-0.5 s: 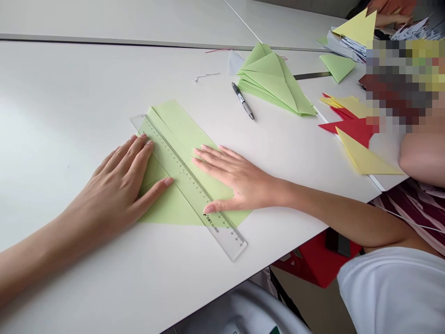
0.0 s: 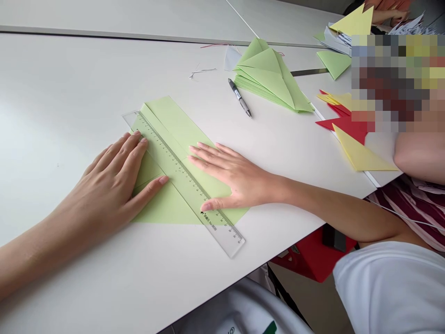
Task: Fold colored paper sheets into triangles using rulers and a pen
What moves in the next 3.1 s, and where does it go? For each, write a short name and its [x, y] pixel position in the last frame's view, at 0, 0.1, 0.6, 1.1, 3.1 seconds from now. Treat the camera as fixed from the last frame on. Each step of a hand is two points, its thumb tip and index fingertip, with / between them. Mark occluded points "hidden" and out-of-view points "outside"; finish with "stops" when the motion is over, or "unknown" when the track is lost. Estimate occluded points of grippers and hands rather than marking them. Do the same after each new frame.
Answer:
folded light green paper: [177, 170] [177, 170] [177, 170] [176, 180] [229, 39]
left hand: [161, 181]/[144, 141] [161, 180]/[145, 141] [162, 181]/[147, 139] [155, 186]/[131, 140] unknown

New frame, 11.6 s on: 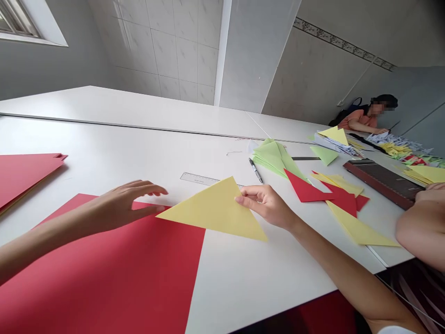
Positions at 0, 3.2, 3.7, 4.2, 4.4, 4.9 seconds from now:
clear plastic ruler: [221, 183] [221, 183] [221, 183] [256, 238] [262, 264] [285, 256]
large red paper sheet: [104, 269] hidden [38, 204] stops
yellow paper triangle: [217, 210] [226, 199] [205, 220] [147, 186] [158, 189] [180, 211]
right hand: [236, 202]/[235, 210] [237, 190]/[241, 199] [226, 197]/[228, 207] [266, 308]/[266, 239] [294, 303]/[278, 269] [328, 290]/[313, 268]

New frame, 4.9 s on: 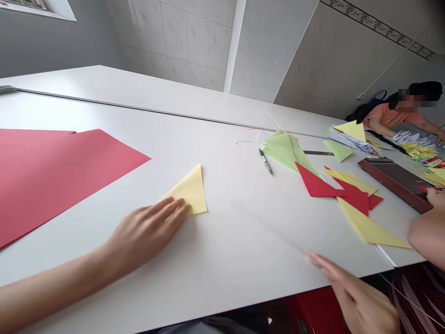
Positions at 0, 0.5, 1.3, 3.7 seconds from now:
clear plastic ruler: [292, 243] [248, 220] [231, 203] [224, 188]
yellow paper triangle: [188, 193] [204, 212] [224, 219] [223, 215]
left hand: [177, 213]/[187, 208] [210, 240]/[212, 234] [213, 266]/[233, 234] [211, 235]/[219, 207]
right hand: [330, 278]/[318, 256] [266, 236]/[248, 219] [249, 221]/[235, 207] [230, 209]/[212, 201]

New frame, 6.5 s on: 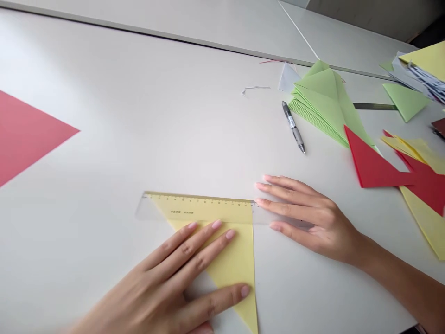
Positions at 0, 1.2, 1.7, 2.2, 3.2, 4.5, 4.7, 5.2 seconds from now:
clear plastic ruler: [233, 212] [243, 181] [242, 175] [245, 179] [245, 176] [268, 216] stops
yellow paper triangle: [219, 243] [219, 243] [219, 243] [219, 243] [219, 243] [219, 270] [210, 273] [197, 248]
left hand: [203, 308]/[253, 294] [207, 321]/[251, 286] [207, 295]/[236, 251] [204, 284]/[232, 242] [210, 278]/[233, 230] [190, 322]/[214, 304] [120, 302]/[155, 277] [175, 256]/[176, 243]
right hand: [276, 221]/[258, 203] [278, 202]/[265, 180] [279, 200]/[265, 179] [278, 200]/[262, 179] [282, 199]/[267, 181] [249, 243]/[221, 216] [343, 236]/[233, 212] [252, 268]/[256, 276]

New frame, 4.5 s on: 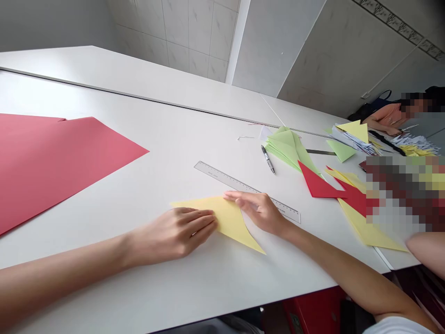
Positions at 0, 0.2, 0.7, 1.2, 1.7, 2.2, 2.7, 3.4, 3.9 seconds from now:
yellow paper triangle: [224, 217] [222, 205] [214, 204] [214, 207] stops
left hand: [211, 227]/[221, 231] [195, 196]/[200, 203] [209, 194]/[202, 204] [214, 193]/[206, 205] [211, 190]/[208, 208] [215, 193]/[209, 206] [213, 190]/[209, 207] stops
right hand: [239, 201]/[226, 194] [271, 184]/[232, 189] [240, 210]/[243, 225] [244, 212]/[242, 223] [243, 220]/[251, 228] [247, 224]/[245, 229] [246, 223]/[245, 231] [248, 226]/[244, 232] [247, 229]/[243, 232]

